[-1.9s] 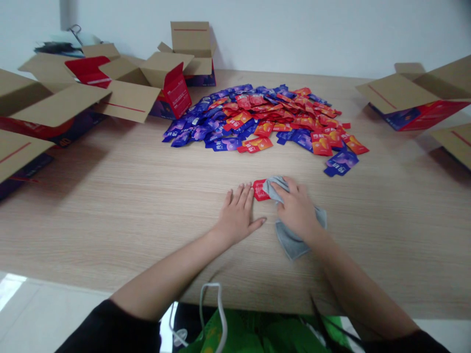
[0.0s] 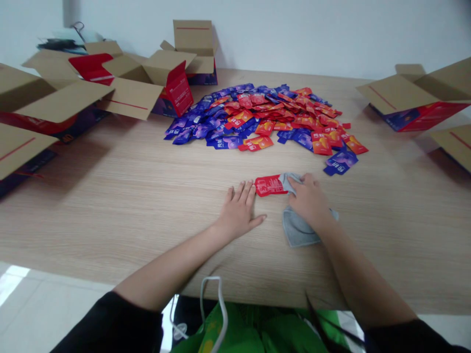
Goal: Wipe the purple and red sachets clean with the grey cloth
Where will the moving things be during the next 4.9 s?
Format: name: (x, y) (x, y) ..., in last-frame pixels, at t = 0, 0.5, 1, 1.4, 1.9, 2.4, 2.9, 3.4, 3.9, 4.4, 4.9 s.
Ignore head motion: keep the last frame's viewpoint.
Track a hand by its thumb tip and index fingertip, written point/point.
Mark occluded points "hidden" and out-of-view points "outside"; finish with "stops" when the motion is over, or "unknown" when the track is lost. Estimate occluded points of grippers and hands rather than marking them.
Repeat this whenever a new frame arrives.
grey cloth: (297, 217) (276, 208) (293, 205) (296, 217) (287, 211) (284, 214) (280, 217) (292, 219) (280, 210) (290, 207) (294, 212)
red sachet: (272, 184) (274, 185) (272, 185) (271, 184) (267, 187) (267, 192) (267, 196) (272, 191) (277, 190) stops
right hand: (293, 192)/(288, 180) (266, 194)/(254, 181) (295, 184)/(287, 169) (291, 194)/(280, 183) (287, 195)/(272, 183) unknown

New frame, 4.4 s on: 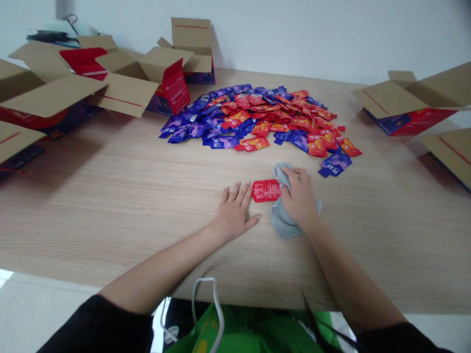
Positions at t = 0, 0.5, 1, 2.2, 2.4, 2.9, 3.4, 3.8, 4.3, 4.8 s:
grey cloth: (285, 208) (288, 213) (273, 217) (310, 217) (297, 200) (291, 209) (289, 207) (277, 211) (275, 202) (299, 208)
red sachet: (269, 190) (270, 189) (275, 188) (269, 185) (271, 187) (272, 190) (270, 193) (258, 198) (265, 194) (272, 190)
right hand: (286, 186)/(281, 169) (287, 191)/(280, 177) (260, 205)/(249, 188) (299, 194)/(290, 190) (299, 185)/(291, 174) (286, 189)/(282, 173) (292, 186)/(285, 170) (263, 196)/(260, 181) (277, 190)/(268, 174) (299, 185)/(291, 171)

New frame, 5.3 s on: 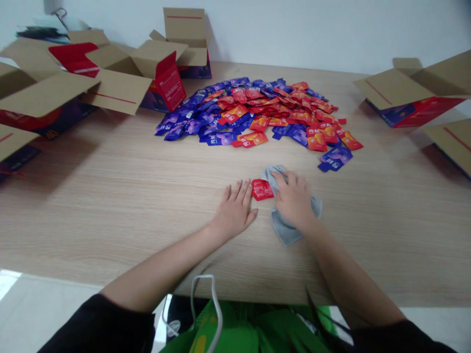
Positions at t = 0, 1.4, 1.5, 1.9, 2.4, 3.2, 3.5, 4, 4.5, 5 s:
grey cloth: (286, 210) (268, 209) (269, 209) (286, 205) (280, 214) (305, 228) (286, 194) (289, 207) (275, 207) (271, 201)
red sachet: (266, 189) (275, 185) (275, 186) (269, 188) (262, 191) (269, 185) (268, 186) (269, 186) (260, 192) (260, 188)
right hand: (279, 192)/(273, 175) (260, 195)/(249, 180) (259, 197)/(249, 183) (292, 186)/(286, 168) (274, 197)/(267, 181) (298, 201)/(285, 194) (291, 185)/(282, 169) (290, 183)/(283, 169) (270, 192)/(261, 179) (273, 187)/(264, 171)

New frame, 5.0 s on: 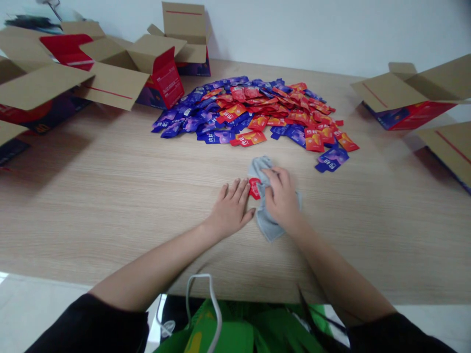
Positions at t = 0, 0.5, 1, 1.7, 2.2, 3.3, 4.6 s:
grey cloth: (268, 200) (290, 203) (287, 211) (265, 206) (287, 207) (293, 207) (279, 190)
red sachet: (258, 187) (266, 184) (264, 188) (264, 188) (264, 188) hidden hidden
right hand: (271, 187)/(262, 170) (290, 181)/(285, 168) (288, 186)/(280, 175) (259, 191)/(252, 175) (285, 186)/(279, 173) (291, 183)/(287, 171) (283, 178)/(277, 160)

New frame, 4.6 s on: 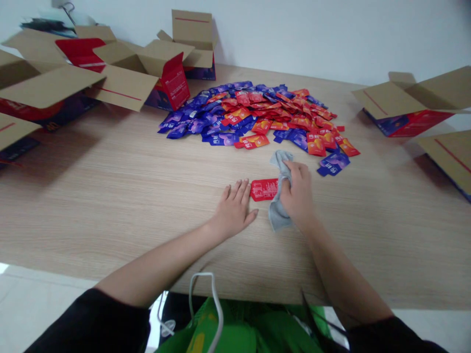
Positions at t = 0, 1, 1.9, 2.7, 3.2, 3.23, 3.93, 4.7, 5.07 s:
grey cloth: (281, 192) (274, 197) (285, 193) (293, 206) (272, 207) (274, 207) (269, 209) (272, 199) (278, 208)
red sachet: hidden (263, 189) (268, 188) (268, 188) (268, 188) (259, 192) (273, 185) (261, 190) (263, 190)
right hand: (285, 181)/(280, 163) (276, 186)/(269, 168) (289, 179)/(285, 161) (294, 183)/(290, 171) (261, 193)/(255, 179) (265, 191)/(259, 178) (261, 194)/(251, 180) (273, 190)/(262, 173) (273, 193)/(268, 177)

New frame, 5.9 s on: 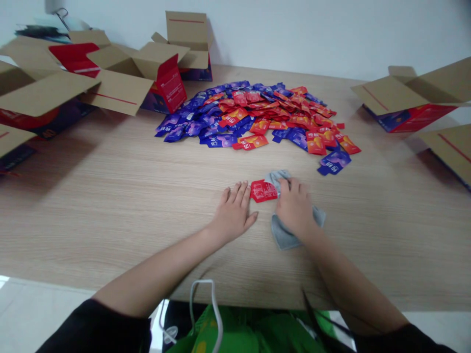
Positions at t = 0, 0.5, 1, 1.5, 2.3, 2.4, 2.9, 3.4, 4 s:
grey cloth: (286, 215) (287, 219) (319, 217) (273, 212) (274, 211) (281, 210) (279, 217) (309, 210) (306, 206)
left hand: (257, 213)/(250, 189) (257, 214)/(250, 189) (256, 213)/(251, 190) (256, 214)/(249, 195) (256, 215)/(249, 197) (256, 214)/(251, 190) (257, 215)/(252, 191) (256, 214)/(251, 189) (255, 201)/(251, 188)
right hand: (282, 198)/(278, 183) (280, 201)/(267, 191) (309, 189)/(303, 188) (257, 199)/(251, 185) (261, 199)/(252, 185) (275, 192)/(269, 178) (269, 200)/(255, 190) (298, 189)/(288, 185) (302, 184)/(294, 175)

